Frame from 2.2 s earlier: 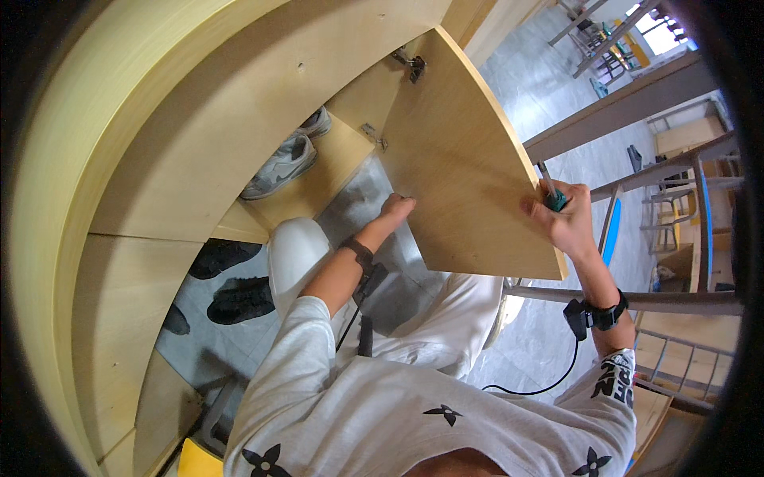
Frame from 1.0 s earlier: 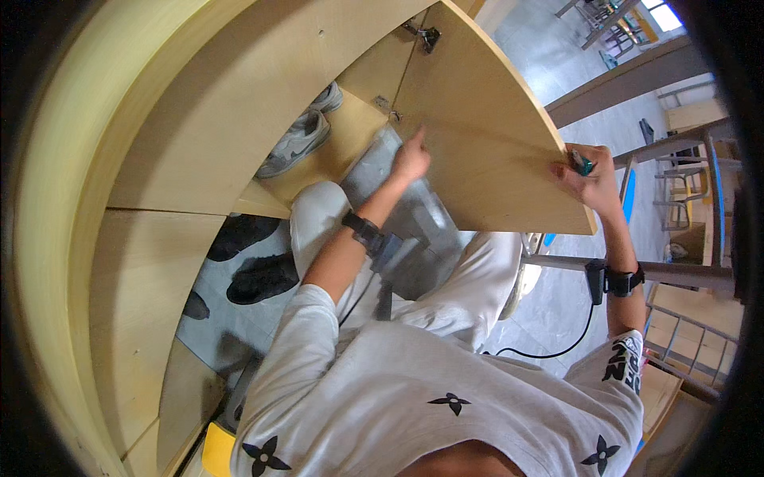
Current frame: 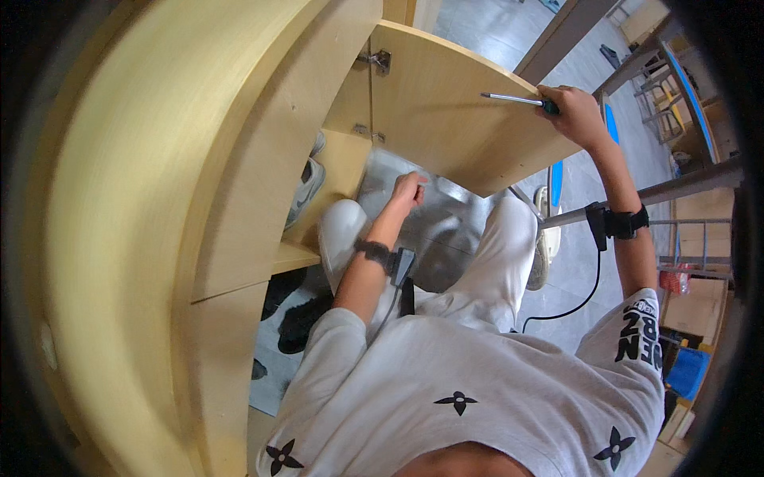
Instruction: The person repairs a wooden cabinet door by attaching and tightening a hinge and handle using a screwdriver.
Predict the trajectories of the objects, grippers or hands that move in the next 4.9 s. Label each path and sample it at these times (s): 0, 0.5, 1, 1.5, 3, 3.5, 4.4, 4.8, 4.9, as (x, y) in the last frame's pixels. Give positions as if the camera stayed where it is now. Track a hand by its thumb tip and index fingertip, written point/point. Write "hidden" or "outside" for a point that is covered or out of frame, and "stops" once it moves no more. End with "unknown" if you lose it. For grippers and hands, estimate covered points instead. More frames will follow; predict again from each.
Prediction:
green-handled screwdriver: (537, 103) (541, 94) (520, 103) (470, 110) (483, 129) (471, 161) (437, 136) (406, 110) (407, 107)
wooden cabinet door: (460, 110) (455, 100) (482, 104) stops
small metal screw: hidden hidden hidden hidden (588, 465) (415, 97) (402, 76) (391, 52) (393, 50)
left hand: (421, 177)/(426, 179) (400, 160)/(406, 159) (494, 131)/(506, 165) unknown
right hand: (541, 108)/(543, 96) (558, 99)/(548, 60) (510, 114)/(500, 94) (469, 125)/(454, 104) (468, 164)/(460, 149) (476, 153)/(456, 158) (444, 125)/(423, 140) (411, 102)/(395, 116) (410, 101)/(393, 114)

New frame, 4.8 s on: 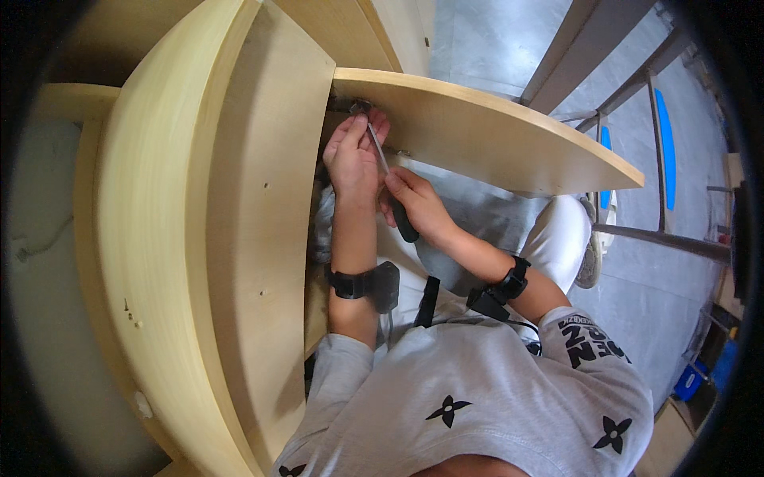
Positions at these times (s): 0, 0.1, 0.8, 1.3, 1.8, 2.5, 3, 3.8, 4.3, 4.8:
green-handled screwdriver: (389, 181) (389, 178) (358, 176) (339, 171) (347, 172) (345, 170) (344, 170) stops
small metal screw: (365, 118) (366, 115) (363, 107) (357, 110) (359, 109) stops
left hand: (359, 117)/(360, 114) (360, 116)/(360, 112) (332, 231)/(355, 222) (339, 216)/(333, 210) (347, 217)/(338, 209) (339, 222)/(340, 210) (330, 213)/(346, 211) (342, 210)/(323, 204) (312, 207)/(336, 207) (329, 207)/(327, 199)
right hand: (390, 175)/(382, 188) (389, 174)/(380, 185) (359, 172)/(347, 176) (330, 180)/(332, 190) (333, 190)/(337, 185) (340, 183)/(342, 183) (342, 181)/(339, 170) (331, 172)/(337, 169) (340, 173)/(328, 164) (331, 173)/(339, 179)

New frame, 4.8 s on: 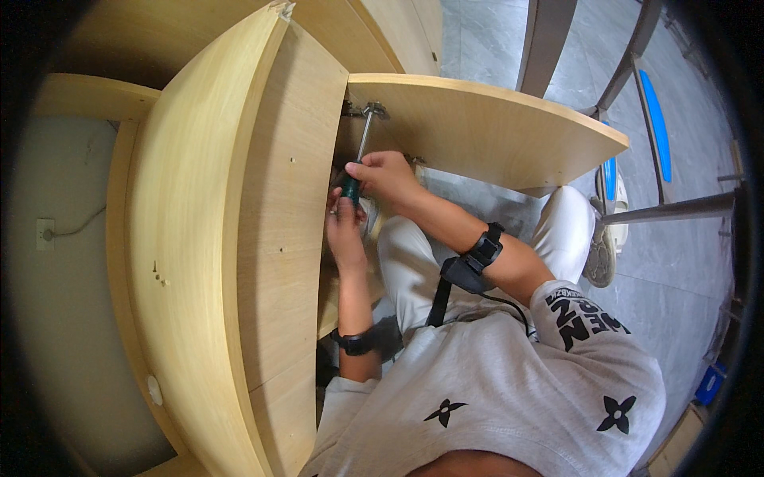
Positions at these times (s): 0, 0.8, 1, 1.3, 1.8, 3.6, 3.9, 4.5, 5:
wooden cabinet door: (483, 131) (483, 131) (483, 131) (483, 131) (483, 131) (472, 137) stops
left hand: (348, 197)/(346, 192) (335, 195)/(347, 196) (349, 193)/(350, 195) (340, 193)/(354, 196) (341, 189)/(353, 188) (363, 169)/(372, 162) (331, 175)/(354, 161) (348, 169)/(363, 167) (337, 179)/(357, 168)
right hand: (349, 167)/(357, 174) (347, 174)/(358, 183) (350, 170)/(355, 178) (352, 169)/(361, 179) (352, 167)/(360, 176) (402, 99)/(410, 82) (406, 91)/(414, 85) (406, 96)/(412, 86) (403, 101)/(411, 83)

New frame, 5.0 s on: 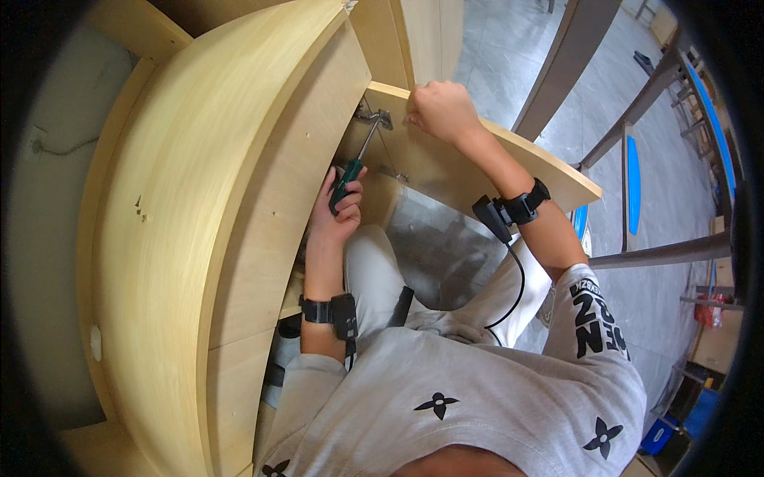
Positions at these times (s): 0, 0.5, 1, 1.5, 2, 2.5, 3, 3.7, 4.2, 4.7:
green-handled screwdriver: (357, 162) (356, 161) (357, 161) (357, 161) (356, 163) (358, 170) (366, 242) (374, 228) (375, 227) (372, 206)
small metal screw: hidden hidden hidden hidden hidden hidden (147, 192) (400, 170) (393, 165) (389, 151)
left hand: (332, 172)/(353, 168) (339, 168)/(355, 164) (340, 166)/(353, 159) (333, 170)/(349, 163) (345, 165)/(355, 166) (357, 183)/(348, 172) (366, 248)/(372, 244) (367, 240)/(377, 236) (367, 241)/(379, 231) (365, 217)/(376, 216)
right hand: (412, 117)/(425, 103) (415, 115)/(426, 106) (417, 109)/(426, 106) (421, 108)/(427, 105) (419, 111)/(430, 107) (419, 88)/(426, 82) (157, 182)/(163, 175) (407, 168)/(401, 170) (402, 160)/(393, 162) (393, 145)/(387, 149)

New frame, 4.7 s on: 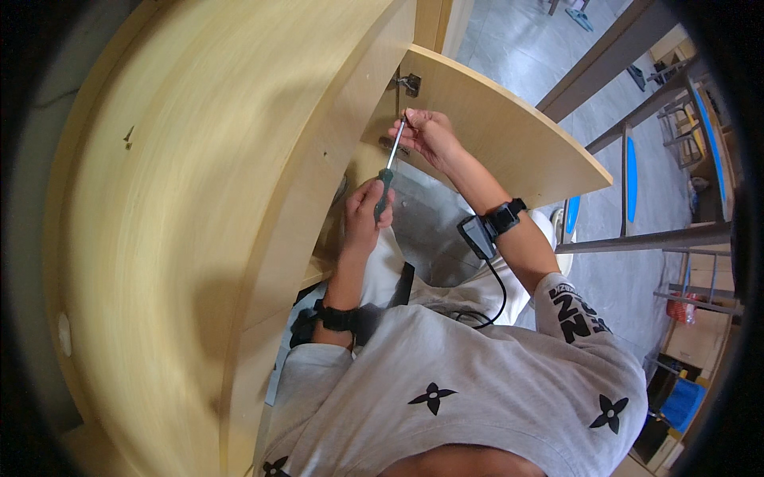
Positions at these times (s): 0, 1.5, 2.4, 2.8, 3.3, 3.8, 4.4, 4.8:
green-handled screwdriver: (387, 171) (382, 138) (380, 137) (387, 137) (379, 138) (375, 136) (381, 136) (377, 131)
small metal screw: (405, 116) (409, 98) (408, 95) (411, 93) (405, 95) stops
left hand: (379, 182)/(389, 181) (387, 148)/(377, 134) (365, 158)/(372, 165) (367, 160)/(378, 170) (373, 164)/(369, 168) (372, 159)/(359, 157) (373, 148)/(378, 151) (359, 143)/(373, 135)
right hand: (410, 110)/(402, 113) (386, 121)/(384, 133) (378, 136)/(378, 133) (375, 138)/(377, 140) (377, 137)/(375, 135) (380, 137)/(380, 138) (404, 141)/(398, 141) (445, 155)/(436, 153)

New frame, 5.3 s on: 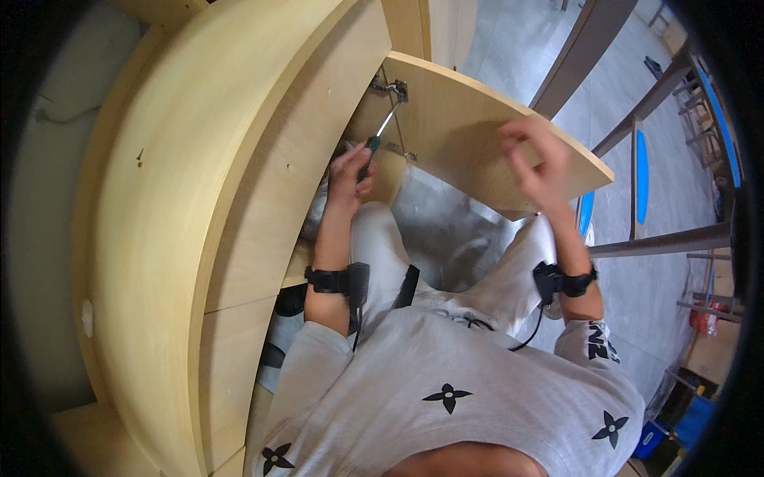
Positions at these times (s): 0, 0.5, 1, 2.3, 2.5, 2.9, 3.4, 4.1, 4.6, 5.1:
green-handled screwdriver: (375, 138) (384, 138) (377, 133) (380, 143) (375, 140) (375, 141) (380, 138) (384, 207) (374, 204) (400, 213)
wooden cabinet door: (483, 135) (478, 139) (474, 137) (476, 138) (476, 137) (477, 137) (476, 136) (463, 161) stops
small metal screw: (140, 163) (140, 163) (140, 163) (140, 163) (140, 163) (140, 163) (140, 163) (140, 163) (286, 151) (411, 159)
left hand: (372, 153)/(365, 138) (377, 143)/(378, 144) (369, 146)/(374, 143) (372, 149)/(380, 153) (372, 149)/(380, 157) (368, 145)/(378, 149) (387, 144)/(381, 150) (388, 215)/(388, 220) (378, 208)/(384, 212) (397, 221)/(410, 221)
right hand: (511, 142)/(508, 130) (551, 147)/(573, 143) (551, 146)/(573, 143) (551, 153)/(571, 146) (551, 153)/(572, 146) (551, 152)/(573, 146) (552, 147)/(571, 140) (155, 143)/(161, 130) (186, 141)/(204, 129) (423, 139)/(412, 143)

